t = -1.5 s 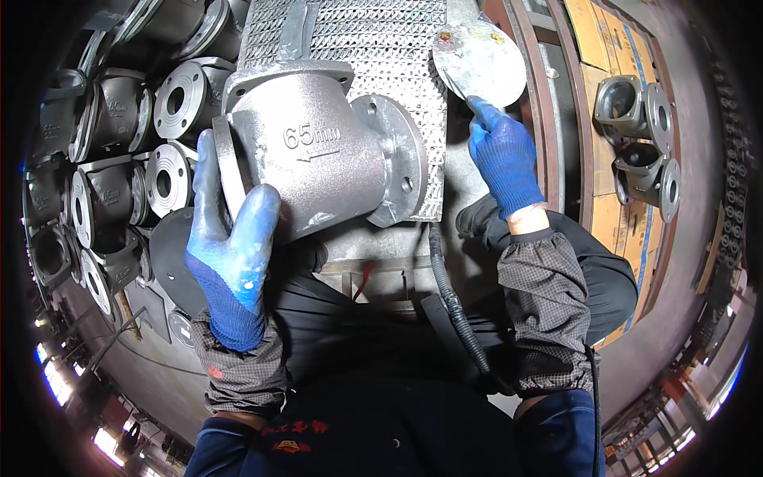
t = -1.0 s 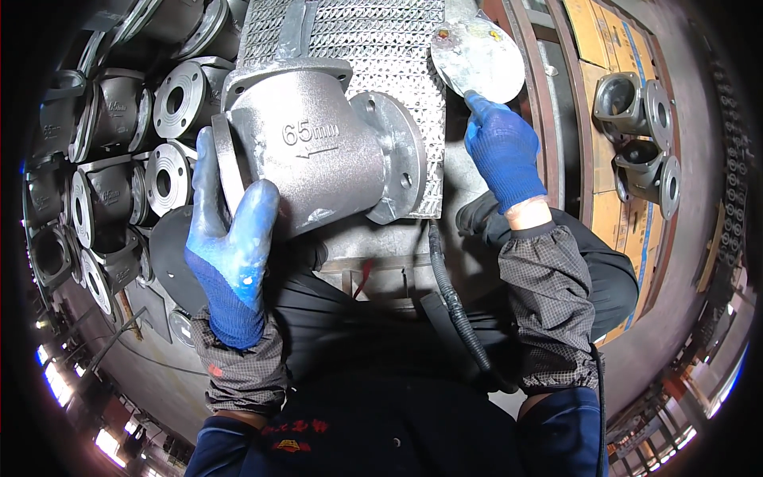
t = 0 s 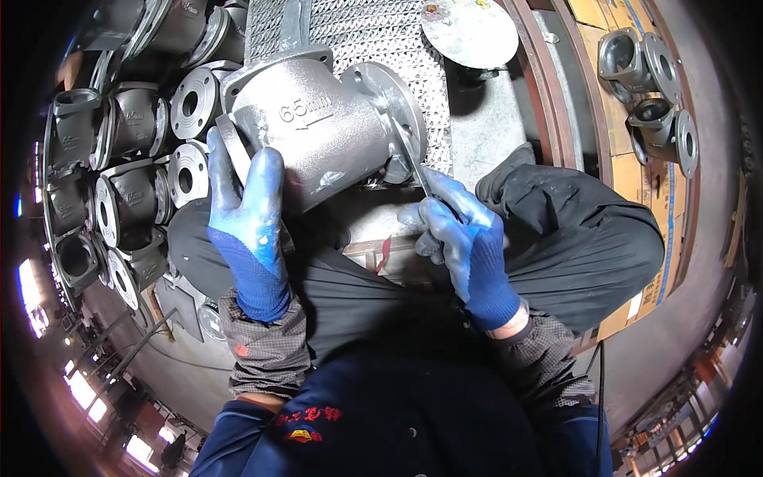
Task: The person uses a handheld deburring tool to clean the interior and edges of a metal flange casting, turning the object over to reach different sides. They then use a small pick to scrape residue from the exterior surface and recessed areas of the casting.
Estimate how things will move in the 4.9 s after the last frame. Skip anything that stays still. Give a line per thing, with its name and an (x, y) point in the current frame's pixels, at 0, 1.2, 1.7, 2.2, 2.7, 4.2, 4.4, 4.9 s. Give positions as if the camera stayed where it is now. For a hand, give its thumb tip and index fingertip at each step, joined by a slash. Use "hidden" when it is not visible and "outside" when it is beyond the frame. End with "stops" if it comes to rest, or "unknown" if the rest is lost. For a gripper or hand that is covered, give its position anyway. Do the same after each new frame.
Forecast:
silver flanged valve casting: (317, 129) (351, 145) (353, 148) (350, 150) (345, 147) (353, 149) (349, 149) (346, 148)
thin flat metal scraper: (427, 191) (442, 208) (455, 202) (452, 197) (452, 190) (449, 207) (456, 215) (443, 212)
left hand: (273, 170)/(240, 130) (295, 182)/(269, 151) (298, 185)/(280, 153) (300, 192)/(276, 152) (296, 194)/(292, 158) (301, 191)/(288, 159) (297, 189)/(278, 150) (304, 200)/(302, 166)
right hand: (435, 202)/(424, 173) (444, 215)/(440, 191) (459, 225)/(458, 192) (469, 236)/(463, 191) (471, 232)/(462, 187) (458, 226)/(446, 198) (462, 223)/(455, 196) (445, 228)/(449, 194)

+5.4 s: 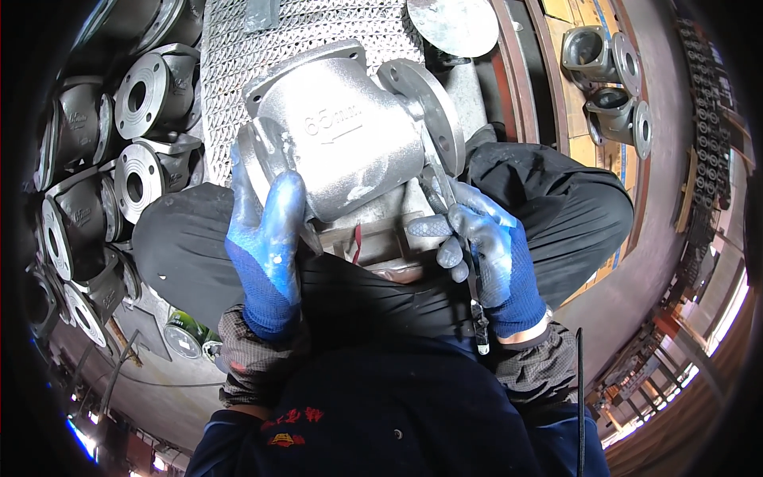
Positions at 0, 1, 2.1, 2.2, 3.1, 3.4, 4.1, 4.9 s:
silver flanged valve casting: (346, 138) (346, 139) (352, 178) (353, 172) (337, 116) (330, 133) (339, 122) (316, 93)
thin flat metal scraper: (453, 205) (487, 210) (444, 93) (443, 84) (422, 56) (437, 55) (429, 58) (415, 14)
left hand: (297, 197)/(295, 163) (290, 195)/(250, 143) (282, 212)/(238, 170) (285, 212)/(243, 168) (249, 136)/(237, 91) (241, 156)/(230, 122) (257, 167)/(241, 136) (200, 115)/(199, 86)
right hand: (464, 207)/(441, 180) (507, 222)/(480, 189) (434, 120)/(423, 100) (429, 121)/(416, 107) (409, 55)/(406, 41) (432, 65)/(412, 62) (432, 77)/(418, 70) (413, 20)/(399, 23)

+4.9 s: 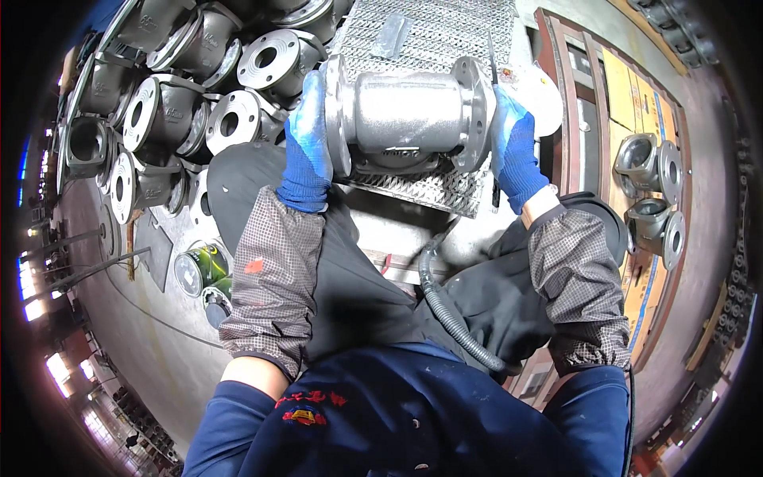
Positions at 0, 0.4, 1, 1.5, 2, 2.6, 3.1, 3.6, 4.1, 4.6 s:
thin flat metal scraper: (495, 86) (504, 97) (529, 166) (545, 168) (400, 173) (391, 137) (395, 122) (394, 154) (381, 162) (378, 162)
pneumatic deburring grinder with hose: (429, 250) (429, 250) (470, 254) (540, 182) (411, 163) (386, 127) (385, 120) (391, 152) (378, 169) (378, 164)
left hand: (323, 91)/(328, 73) (342, 126)/(337, 128) (494, 243)/(491, 256) (462, 187)/(464, 179) (412, 125)/(445, 144) (381, 116)/(407, 125) (381, 107)/(397, 120) (393, 138)/(406, 156) (367, 149)/(388, 159) (367, 145)/(382, 156)
right hand: (492, 89)/(482, 90) (500, 103)/(488, 104) (530, 170)/(536, 200) (510, 187)/(500, 175) (402, 194)/(418, 189) (389, 149)/(391, 152) (385, 137)/(384, 155) (388, 175)/(382, 191) (365, 182)/(359, 204) (364, 178)/(356, 200)

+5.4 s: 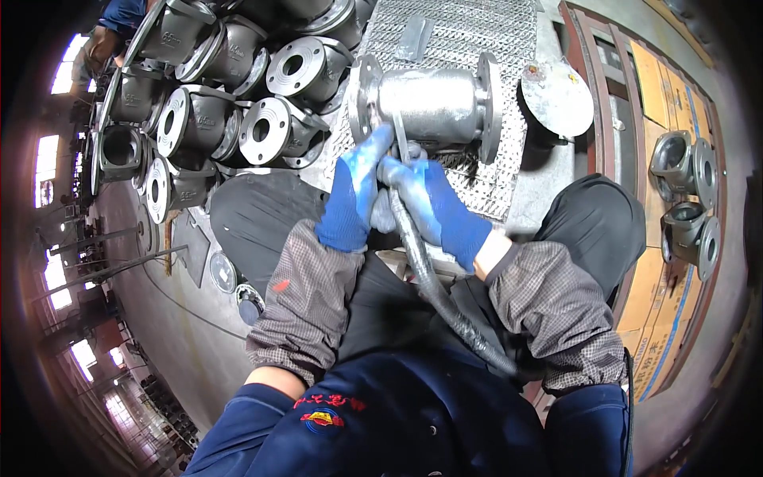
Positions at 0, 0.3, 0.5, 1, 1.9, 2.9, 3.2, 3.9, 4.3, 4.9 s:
silver flanged valve casting: (427, 107) (427, 107) (427, 107) (427, 107) (427, 107) (427, 107) (427, 107) (426, 113) (400, 158) (390, 152)
thin flat metal scraper: (404, 153) (399, 148) (399, 162) (405, 184) (409, 159) (433, 216) (549, 196) (525, 106) (500, 145) (492, 140)
pneumatic deburring grinder with hose: (386, 161) (384, 162) (383, 173) (399, 174) (396, 163) (434, 187) (540, 190) (479, 241) stops
left hand: (380, 122)/(409, 134) (385, 140)/(407, 139) (382, 157)/(400, 151) (404, 157)/(425, 174) (394, 148)/(423, 151) (446, 180)/(467, 181) (368, 138)/(384, 118) (344, 89)/(365, 93) (343, 136)/(349, 101) (348, 116)/(327, 81)
right hand: (383, 152)/(374, 174) (384, 168)/(376, 186) (383, 185)/(378, 206) (402, 198)/(403, 193) (400, 174)/(396, 196) (444, 218)/(459, 215) (530, 199)/(524, 204) (509, 113)/(498, 107) (486, 139)/(469, 140) (477, 120)/(461, 127)

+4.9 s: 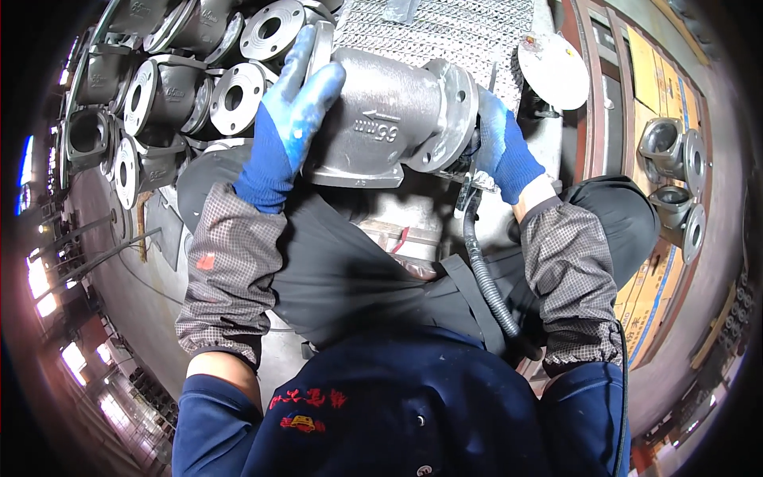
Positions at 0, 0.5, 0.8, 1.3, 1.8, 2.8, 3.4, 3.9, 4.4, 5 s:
silver flanged valve casting: (381, 114) (358, 109) (349, 108) (363, 112) (382, 114) (386, 118) (398, 117) (404, 119) (396, 120) (395, 119)
thin flat metal scraper: (486, 107) (467, 88) (456, 84) (477, 101) (499, 130) (575, 161) (319, 161) (334, 135) (510, 198) (492, 191)
pneumatic deburring grinder with hose: (471, 212) (471, 212) (471, 212) (471, 212) (471, 212) (545, 173) (329, 154) (328, 182) (495, 207) (480, 200)
left hand: (337, 74)/(313, 37) (276, 66)/(291, 61) (268, 69)/(283, 64) (284, 80)/(292, 60) (330, 81)/(304, 49) (298, 84)/(323, 47) (295, 108)/(324, 53) (305, 120)/(313, 60) (320, 110)/(330, 71) (319, 109)/(330, 72)
right hand: (472, 86)/(454, 92) (447, 84)/(436, 84) (437, 86)/(428, 80) (454, 112)/(453, 98) (475, 134)/(463, 137) (547, 157)/(535, 155) (324, 192)/(342, 175) (328, 168)/(311, 207) (499, 222)/(495, 230) (488, 217)/(488, 224)

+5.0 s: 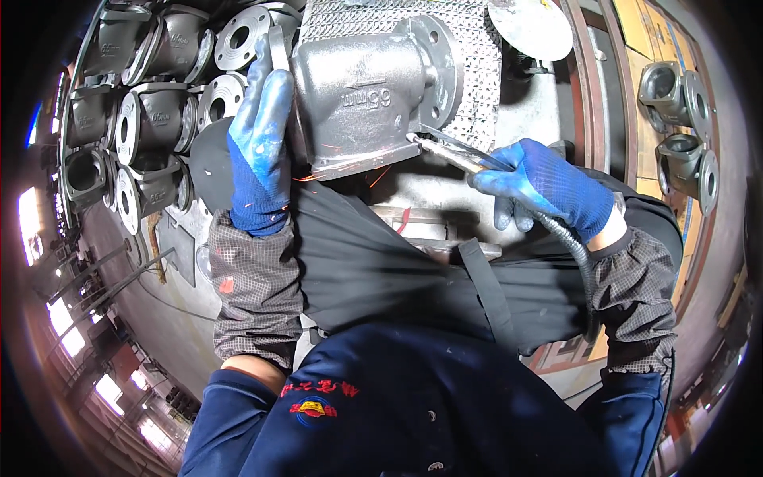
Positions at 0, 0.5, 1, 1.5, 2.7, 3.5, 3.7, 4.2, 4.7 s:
silver flanged valve casting: (364, 98) (349, 83) (366, 60) (366, 60) (380, 92) (379, 95) (377, 96) (380, 89) (394, 82)
thin flat metal scraper: (483, 156) (526, 130) (529, 111) (471, 174) (541, 57) (527, 49) (525, 49) (534, 50) (466, 86)
pneumatic deburring grinder with hose: (475, 168) (495, 145) (483, 129) (459, 140) (515, 173) stops
left hand: (285, 103)/(287, 66) (274, 62)/(281, 46) (292, 71)/(304, 64) (449, 116)/(486, 134) (314, 122)/(300, 86) (289, 92)/(312, 81) (293, 91)/(314, 80) (304, 87)/(330, 78) (315, 102)/(325, 82)
right hand: (481, 184)/(485, 193) (504, 157)/(486, 168) (507, 131)/(471, 161) (471, 177)/(474, 174) (556, 78)/(544, 53) (544, 67)/(530, 47) (543, 68)/(529, 47) (552, 70)/(540, 49) (508, 117)/(483, 83)

